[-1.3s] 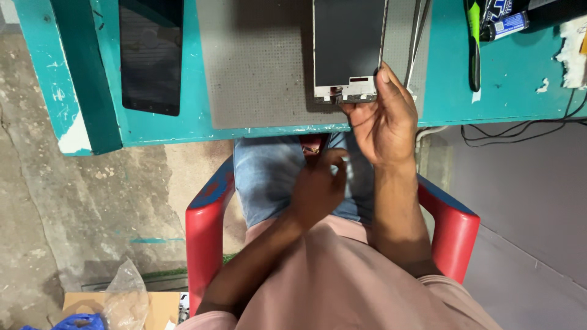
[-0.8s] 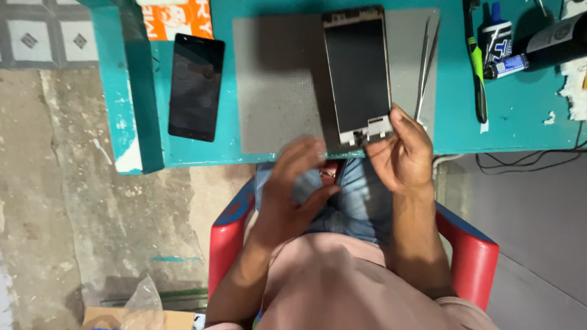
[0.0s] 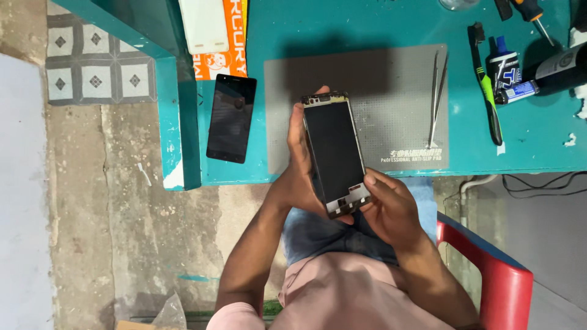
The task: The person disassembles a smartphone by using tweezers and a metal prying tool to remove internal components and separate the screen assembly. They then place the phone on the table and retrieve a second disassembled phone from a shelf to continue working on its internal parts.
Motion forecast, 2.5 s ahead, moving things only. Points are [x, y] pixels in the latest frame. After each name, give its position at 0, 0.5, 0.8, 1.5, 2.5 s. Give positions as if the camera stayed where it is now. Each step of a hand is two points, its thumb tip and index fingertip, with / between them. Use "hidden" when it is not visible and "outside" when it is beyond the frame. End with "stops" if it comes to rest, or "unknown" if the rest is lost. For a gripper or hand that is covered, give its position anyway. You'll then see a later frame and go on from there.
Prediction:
disassembled phone with exposed frame: [335, 153] [336, 152] [333, 156] [324, 168] [322, 167]
green and black toothbrush: [485, 85] [485, 85] [485, 85] [406, 160] [382, 196]
left hand: [350, 227]/[297, 104] [343, 222]/[305, 103] [322, 228]/[306, 101] [303, 237]/[308, 114] [300, 235]/[299, 110]
right hand: [372, 175]/[359, 187] [366, 176]/[352, 189] [487, 120]/[501, 108] [404, 162]/[403, 149] [387, 194]/[380, 183]

